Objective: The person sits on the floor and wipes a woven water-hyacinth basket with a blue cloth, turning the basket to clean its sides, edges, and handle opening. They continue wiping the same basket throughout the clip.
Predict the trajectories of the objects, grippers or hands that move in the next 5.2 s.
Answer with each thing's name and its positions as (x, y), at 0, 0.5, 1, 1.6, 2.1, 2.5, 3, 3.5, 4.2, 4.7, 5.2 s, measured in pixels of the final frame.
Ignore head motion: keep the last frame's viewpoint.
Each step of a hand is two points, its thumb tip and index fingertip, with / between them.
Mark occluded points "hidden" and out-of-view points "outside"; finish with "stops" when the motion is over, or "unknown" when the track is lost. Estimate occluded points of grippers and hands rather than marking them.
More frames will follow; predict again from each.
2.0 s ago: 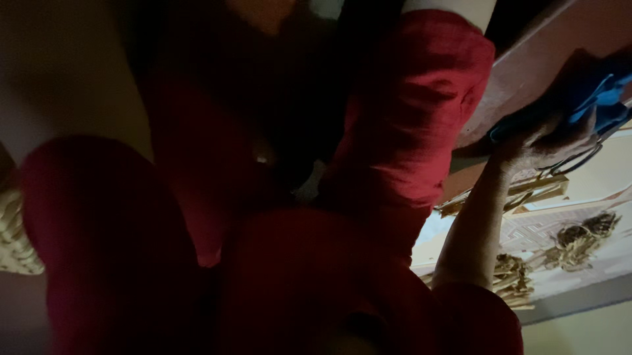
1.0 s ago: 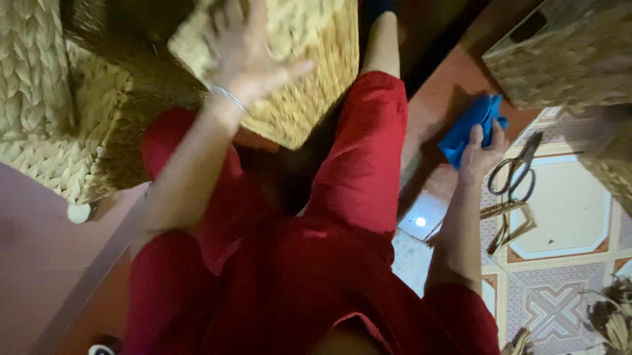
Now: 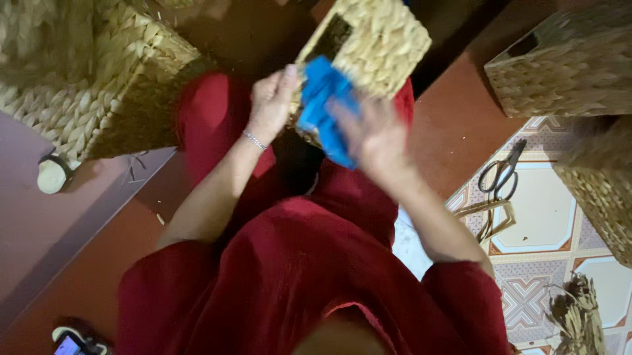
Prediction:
blue cloth: (328, 106) (334, 98) (402, 18) (357, 62) (332, 120) (393, 10) (323, 118) outside (382, 0) (322, 111) (339, 23)
woven water-hyacinth basket: (360, 64) (363, 71) (356, 76) (361, 77) (360, 50) (356, 66) (355, 38) (351, 72) (350, 68) (349, 49) (325, 58)
left hand: (291, 70)/(305, 78) (297, 77)/(310, 84) (309, 86)/(314, 93) (304, 90)/(309, 97) (301, 72)/(304, 86) (320, 76)/(329, 80) (299, 56)/(307, 72) (323, 65)/(325, 79) (299, 71)/(311, 76) (282, 67)/(297, 76) (259, 62)/(273, 65)
right hand: (353, 120)/(337, 98) (345, 126)/(339, 96) (408, 20)/outside (379, 75)/(383, 37) (344, 137)/(337, 105) (402, 22)/outside (333, 132)/(327, 101) (388, 10)/outside outside (344, 118)/(326, 87) (359, 36)/(353, 2)

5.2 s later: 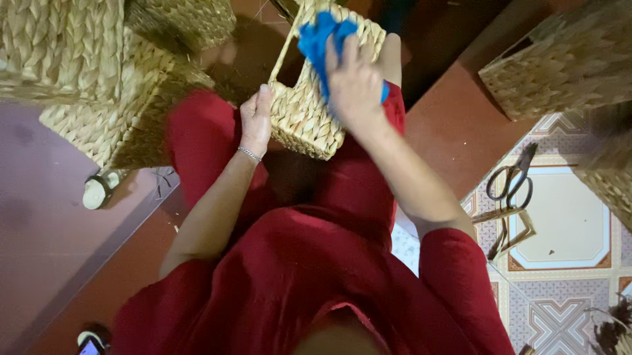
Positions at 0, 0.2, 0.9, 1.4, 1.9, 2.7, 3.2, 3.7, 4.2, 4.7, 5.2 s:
blue cloth: (328, 47) (297, 123) (310, 69) (339, 26) (304, 115) (315, 121) (362, 29) (331, 93) (309, 108) (388, 37) (339, 100)
woven water-hyacinth basket: (324, 81) (321, 69) (327, 87) (337, 95) (343, 80) (348, 75) (336, 86) (345, 81) (337, 79) (326, 93) (285, 139)
left hand: (263, 87)/(278, 90) (257, 80)/(272, 98) (262, 97)/(288, 104) (285, 100)/(307, 107) (287, 101)/(295, 119) (295, 95)/(310, 108) (294, 91)/(307, 104) (294, 93)/(307, 106) (280, 93)/(295, 107) (274, 105)/(289, 115) (253, 73)/(271, 88)
right hand: (347, 57)/(338, 28) (311, 148)/(294, 121) (316, 88)/(314, 52) (348, 39)/(349, 2) (320, 137)/(307, 106) (325, 142)/(319, 110) (362, 49)/(371, 9) (342, 103)/(342, 70) (326, 131)/(316, 99) (399, 39)/(410, 9) (357, 99)/(358, 76)

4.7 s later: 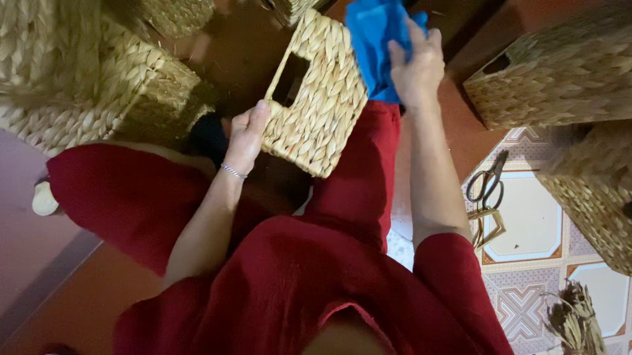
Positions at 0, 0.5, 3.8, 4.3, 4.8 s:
blue cloth: (380, 44) (336, 105) hidden (277, 158) (320, 92)
woven water-hyacinth basket: (316, 96) (279, 143) (298, 134) (303, 126) (290, 128)
left hand: (263, 105)/(277, 115) (247, 73)/(262, 88) (247, 130)/(260, 135) (245, 128)/(259, 139) (239, 125)/(260, 132)
right hand: (390, 47)/(403, 20) (354, 106)/(355, 83) unknown

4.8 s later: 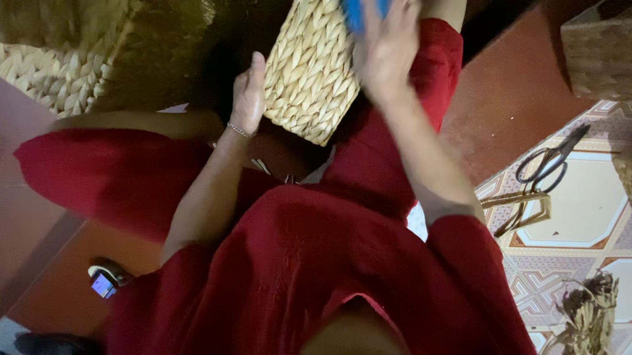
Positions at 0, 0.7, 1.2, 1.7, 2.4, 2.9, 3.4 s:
blue cloth: (361, 12) (332, 60) (312, 93) outside (337, 50) (318, 86) outside
woven water-hyacinth basket: (318, 61) (326, 57) (332, 50) (328, 52) (332, 55) (344, 51) (330, 56)
left hand: (255, 55)/(280, 64) (264, 55)/(281, 64) (263, 51)/(280, 64) (252, 50)/(283, 57) (256, 51)/(290, 59) (276, 57)/(293, 64) (272, 58)/(289, 64)

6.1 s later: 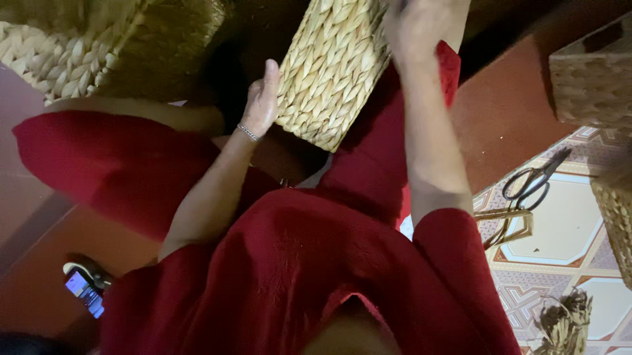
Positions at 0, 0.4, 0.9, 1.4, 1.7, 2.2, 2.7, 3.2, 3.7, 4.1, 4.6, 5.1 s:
blue cloth: hidden (294, 121) (413, 11) (321, 103) (319, 107) (317, 114) (308, 116) (300, 118) (298, 107) (296, 98) (299, 114) (302, 129)
woven water-hyacinth basket: (336, 64) (340, 59) (335, 63) (335, 61) (327, 65) (331, 60) (328, 63) (335, 59) (327, 61) (341, 53) (334, 60) (341, 52)
left hand: (271, 63)/(294, 73) (262, 58)/(293, 70) (277, 64)/(291, 75) (272, 63)/(288, 69) (271, 64)/(287, 70) (270, 64)/(286, 70) (269, 62)/(288, 66) (266, 60)/(288, 69) (266, 58)/(290, 66) (260, 54)/(281, 81) (269, 59)/(296, 70) (266, 57)/(292, 69)

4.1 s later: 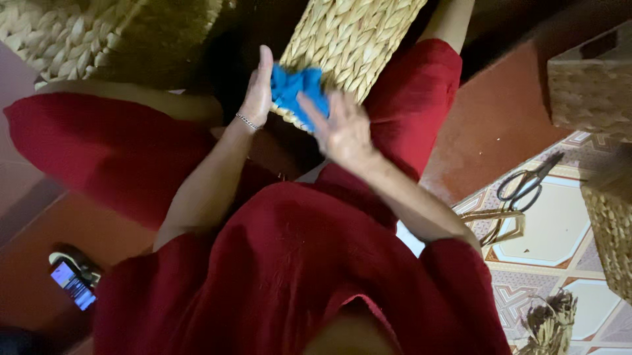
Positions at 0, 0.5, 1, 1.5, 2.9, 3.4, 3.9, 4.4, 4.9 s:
blue cloth: (298, 94) (301, 109) (303, 125) hidden (338, 94) (347, 105) (532, 44) (408, 62) (363, 71)
woven water-hyacinth basket: (344, 51) (336, 57) (344, 50) (338, 56) (337, 45) (342, 38) (394, 23) (377, 31) (371, 55)
left hand: (262, 47)/(282, 77) (272, 53)/(298, 65) (268, 51)/(294, 64) (272, 52)/(293, 59) (285, 47)/(287, 54) outside outside/(341, 10) (300, 36)/(316, 36) (303, 71)/(310, 86)

